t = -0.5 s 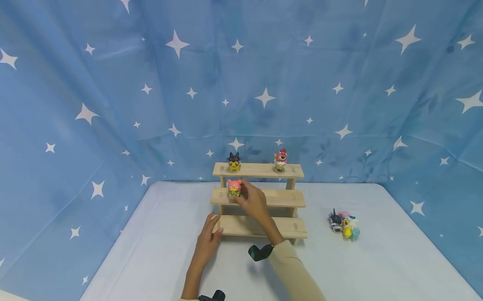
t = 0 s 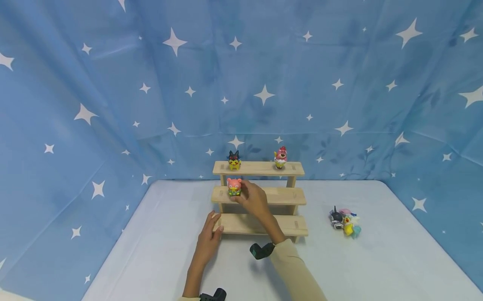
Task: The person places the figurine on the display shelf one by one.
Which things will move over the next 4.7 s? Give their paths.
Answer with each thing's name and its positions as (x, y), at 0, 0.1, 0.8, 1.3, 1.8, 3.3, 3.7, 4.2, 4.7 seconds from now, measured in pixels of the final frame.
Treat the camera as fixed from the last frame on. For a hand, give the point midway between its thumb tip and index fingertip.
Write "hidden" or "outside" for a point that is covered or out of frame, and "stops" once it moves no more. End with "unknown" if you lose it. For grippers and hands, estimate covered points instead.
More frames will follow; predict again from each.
black Kuromi figurine: (336, 219) (336, 219) (336, 219) (336, 219) (336, 219) (336, 219) (335, 215) (335, 211) (326, 215)
right hand: (238, 190) (238, 190) (238, 191) (238, 191) (238, 191) (288, 191) (329, 202) (339, 215) (333, 218)

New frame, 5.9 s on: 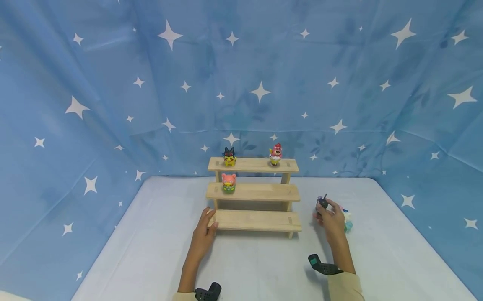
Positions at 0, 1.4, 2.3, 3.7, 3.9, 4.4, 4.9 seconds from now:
black Kuromi figurine: (322, 202) (323, 192) (297, 186) (277, 184) stops
right hand: (327, 202) (324, 194) (296, 189) (281, 187) stops

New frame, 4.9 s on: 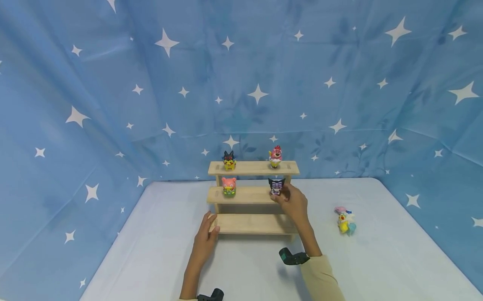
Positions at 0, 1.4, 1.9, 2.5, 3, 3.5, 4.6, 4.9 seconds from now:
small pink and white figurine: (341, 211) (341, 211) (341, 211) hidden hidden hidden (329, 196) (323, 198)
right hand: (280, 192) (282, 192) (286, 192) (323, 194) (343, 209) (342, 210) (333, 192) (328, 194)

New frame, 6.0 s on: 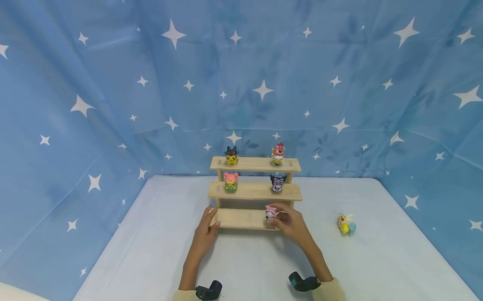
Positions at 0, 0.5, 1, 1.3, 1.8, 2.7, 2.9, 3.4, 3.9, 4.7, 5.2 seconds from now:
small pink and white figurine: (271, 214) (247, 215) (235, 214) (234, 213) (233, 213) stops
right hand: (273, 214) (248, 216) (236, 215) (235, 213) (235, 215) (232, 216) (232, 215) (232, 216) (232, 216) (232, 216) (238, 218)

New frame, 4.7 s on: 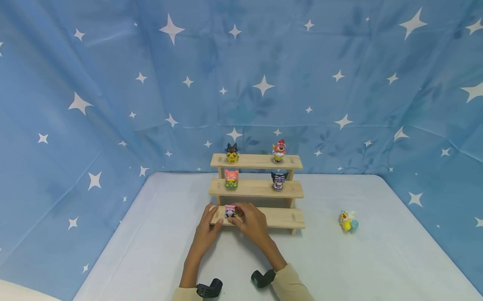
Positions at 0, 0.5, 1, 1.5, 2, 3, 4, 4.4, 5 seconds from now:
white-hooded yellow Pikachu figurine: (347, 221) (347, 221) (347, 221) (347, 221) (345, 215) (349, 217) (340, 207) (334, 205) (313, 206)
right hand: (233, 214) (239, 216) (258, 217) (310, 204) (355, 213) (357, 220) (343, 208) (335, 206) (313, 209)

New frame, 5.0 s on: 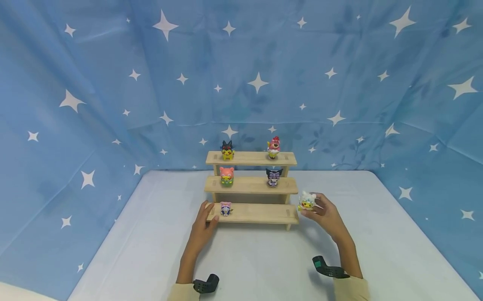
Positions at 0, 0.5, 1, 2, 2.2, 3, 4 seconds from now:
white-hooded yellow Pikachu figurine: (307, 201) (285, 203) (276, 205) stops
right hand: (307, 204) (285, 207) (276, 208) stops

